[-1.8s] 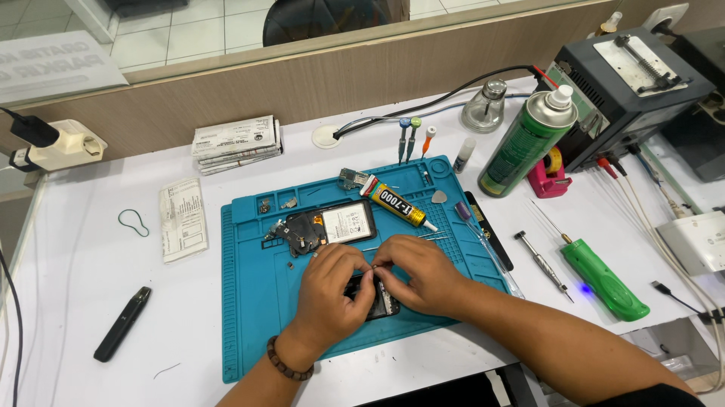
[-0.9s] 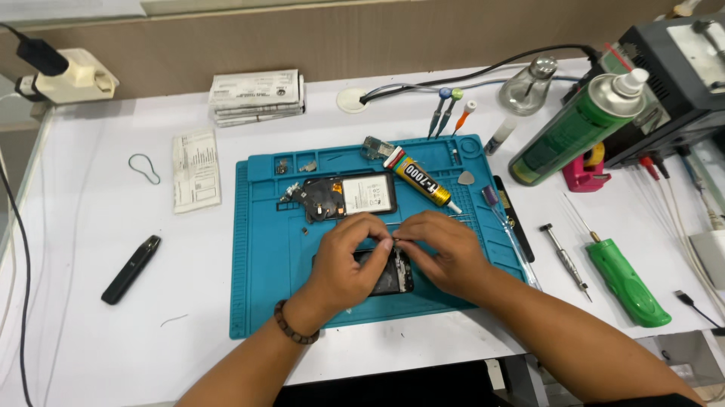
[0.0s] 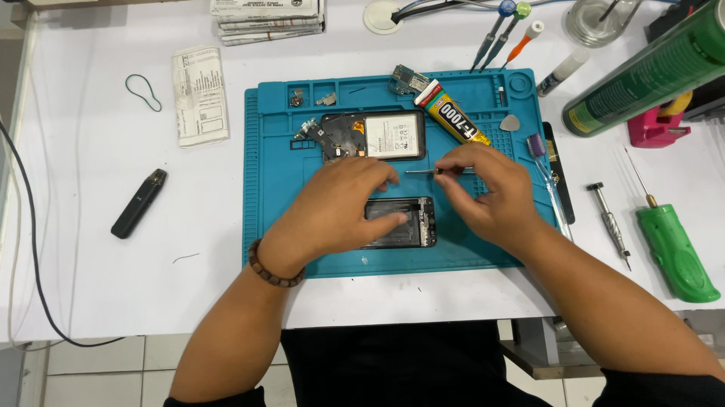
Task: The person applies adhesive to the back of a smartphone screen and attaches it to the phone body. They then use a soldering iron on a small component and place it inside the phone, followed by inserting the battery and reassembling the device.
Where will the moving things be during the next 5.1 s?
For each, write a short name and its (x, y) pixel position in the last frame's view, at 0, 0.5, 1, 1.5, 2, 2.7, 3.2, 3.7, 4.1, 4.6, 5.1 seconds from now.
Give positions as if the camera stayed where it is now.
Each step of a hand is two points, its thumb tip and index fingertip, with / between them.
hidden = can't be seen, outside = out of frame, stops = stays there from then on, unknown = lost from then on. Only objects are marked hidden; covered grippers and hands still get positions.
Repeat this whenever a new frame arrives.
black smartphone screen assembly: (387, 223) (390, 222) (390, 223) (390, 224) (392, 224) (384, 225) (373, 224) (385, 208) (399, 196) (412, 200) (415, 182)
left hand: (400, 216)/(397, 184) (391, 253)/(400, 194) (394, 256)/(403, 197) (399, 239)/(408, 195) (406, 223)/(411, 194) (399, 217)/(412, 191) (388, 218)/(393, 205) (393, 201)/(403, 186) (401, 188)/(411, 172) (409, 195)/(421, 176) (410, 196)/(412, 194)
right hand: (439, 173)/(437, 163) (449, 166)/(450, 161) (446, 171)/(449, 167) (442, 174)/(444, 170) (443, 175)/(442, 171) (443, 175)/(452, 171) outside (597, 335)/(565, 301) (472, 143)/(447, 144) (451, 150)/(439, 151) (474, 133)/(460, 138)

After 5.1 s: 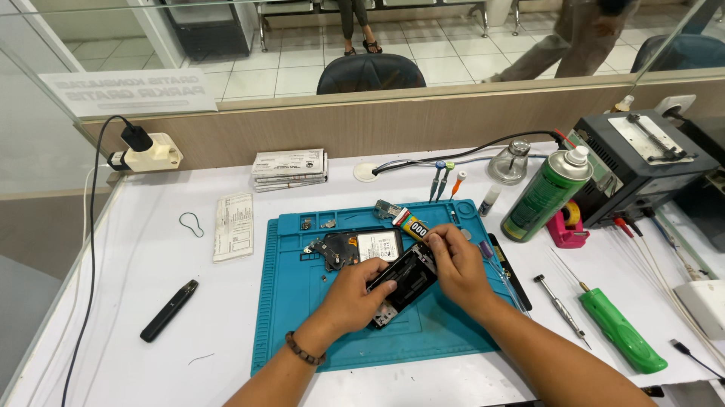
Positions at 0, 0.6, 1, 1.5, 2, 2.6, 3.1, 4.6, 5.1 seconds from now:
black smartphone screen assembly: (401, 285) (404, 290) (405, 292) (402, 279) (404, 282) (406, 280) (387, 246) (390, 293) (390, 299)
left hand: (394, 283)/(396, 283) (391, 285)/(399, 285) (390, 288)/(398, 284) (388, 277)/(396, 280) (394, 280)/(400, 281) (390, 278)/(396, 270) (361, 251)/(357, 230) (387, 276)/(390, 244) (388, 285)/(390, 254)
right hand: (433, 236)/(425, 241) (439, 229)/(426, 236) (445, 229)/(430, 229) (434, 235)/(423, 234) (432, 234)/(422, 234) (433, 231)/(424, 231) (440, 232)/(431, 230) (413, 259)/(412, 253) (406, 266)/(406, 260)

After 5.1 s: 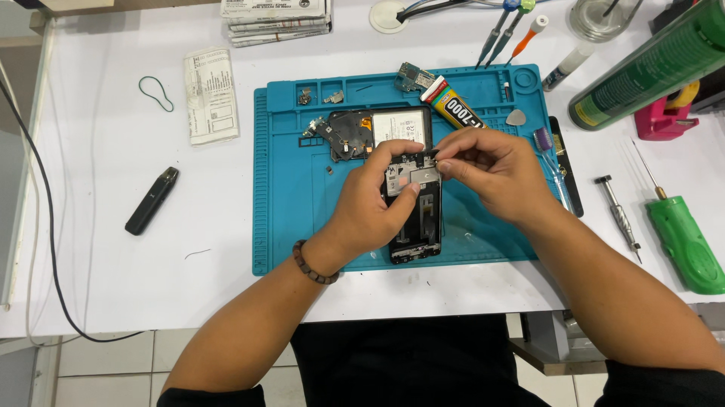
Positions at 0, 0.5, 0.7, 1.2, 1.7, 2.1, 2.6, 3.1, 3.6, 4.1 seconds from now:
black smartphone screen assembly: (413, 207) (416, 208) (417, 210) (416, 208) (418, 209) (418, 207) (406, 170) (409, 154) (410, 148) (432, 124)
left hand: (413, 190)/(420, 149) (416, 191)/(424, 148) (416, 192)/(424, 149) (416, 190)/(421, 145) (418, 188)/(424, 143) (419, 185)/(422, 138) (408, 165)/(402, 135) (419, 160)/(422, 157) (418, 170)/(420, 157) (423, 183)/(421, 188)
right hand: (439, 164)/(440, 155) (442, 165)/(446, 153) (443, 165)/(446, 150) (449, 161)/(441, 137) (440, 170)/(436, 165) (439, 167)/(435, 163) (433, 177)/(425, 157) (432, 169)/(426, 166) (433, 167)/(430, 161) (454, 148)/(446, 141)

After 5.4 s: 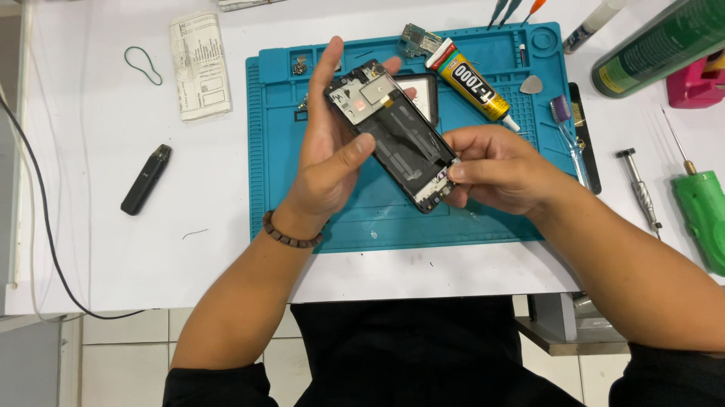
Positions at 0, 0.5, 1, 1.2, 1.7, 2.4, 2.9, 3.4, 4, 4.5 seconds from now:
black smartphone screen assembly: (393, 136) (379, 121) (417, 124) (412, 133) (409, 138) (414, 135) (413, 136) (416, 140) (409, 126) (414, 117)
left hand: (367, 138)/(342, 48) (365, 117)/(341, 80) (388, 125)/(367, 85) (387, 128)/(374, 106) (383, 123)/(378, 114) (398, 127)/(375, 105) (382, 115)/(375, 96) (356, 102)/(376, 101) (314, 80)/(314, 84) (285, 75)/(310, 99)
right hand: (450, 177)/(433, 175) (451, 170)/(453, 119) (472, 130)/(469, 121) (472, 132)/(467, 125) (466, 130)/(461, 128) (473, 120)/(464, 117) (466, 120)/(458, 119) (465, 123)/(458, 122) (472, 114)/(465, 106) (477, 108)/(469, 96)

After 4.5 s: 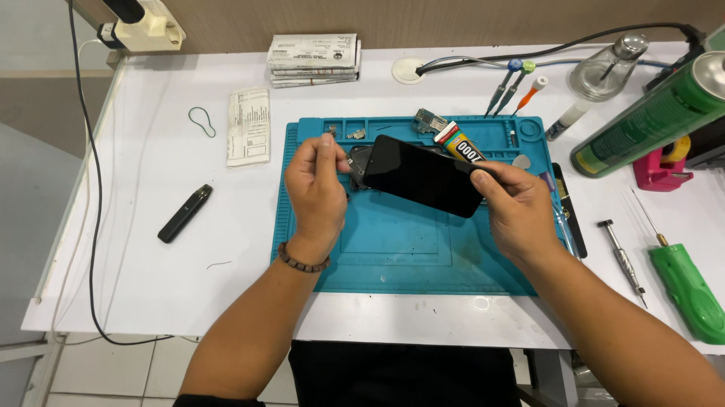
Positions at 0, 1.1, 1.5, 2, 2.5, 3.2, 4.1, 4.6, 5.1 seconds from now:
left hand: (328, 135)/(344, 154) (381, 160)/(381, 163) (383, 160)/(385, 157) (379, 161)/(384, 157) (386, 163)/(386, 152) (386, 161)/(382, 151) (386, 165)/(385, 157) (373, 156)/(371, 148) (380, 155)/(386, 144)
right hand: (475, 172)/(469, 163) (478, 178)/(470, 174) (472, 173)/(460, 170) (463, 184)/(463, 177) (461, 186)/(458, 174) (462, 185)/(456, 176) (469, 181)/(461, 175) (459, 186)/(451, 171) (465, 180)/(462, 174)

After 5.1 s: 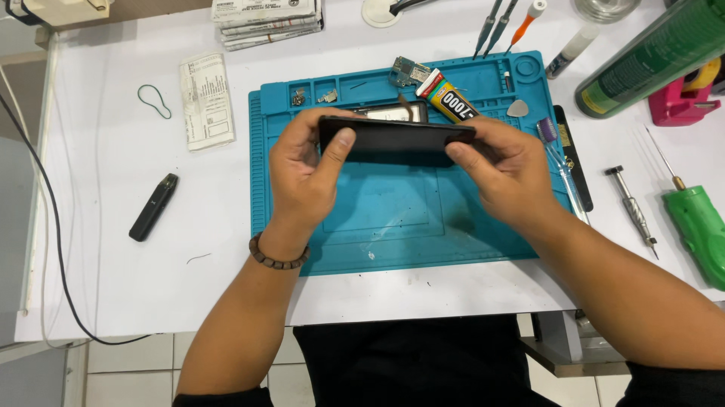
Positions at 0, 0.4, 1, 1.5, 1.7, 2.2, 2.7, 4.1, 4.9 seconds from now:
black smartphone screen assembly: (394, 140) (392, 149) (402, 133) (406, 179) (404, 182) (249, 113) (254, 118) (222, 110) (199, 111)
yellow T-7000 glue tube: (450, 99) (450, 99) (450, 99) (450, 99) (450, 99) (450, 99) (450, 99) (475, 98) (460, 109)
metal tweezers: hidden (486, 159) (486, 159) (486, 159) (486, 159) (486, 159) (412, 174) (452, 168) hidden
left hand: (344, 127)/(350, 111) (343, 135)/(342, 93) (370, 150)/(359, 106) (393, 168)/(403, 143) (391, 169)/(402, 151) (223, 100)/(210, 78) (222, 109)/(209, 80) (189, 102)/(172, 77) (169, 104)/(153, 81)
right hand: (451, 142)/(447, 135) (472, 145)/(437, 155) (457, 140)/(456, 95) (446, 156)/(436, 113) (447, 156)/(439, 115) (432, 164)/(427, 141) (416, 173)/(410, 164) (476, 116)/(485, 77) (309, 123)/(313, 127)

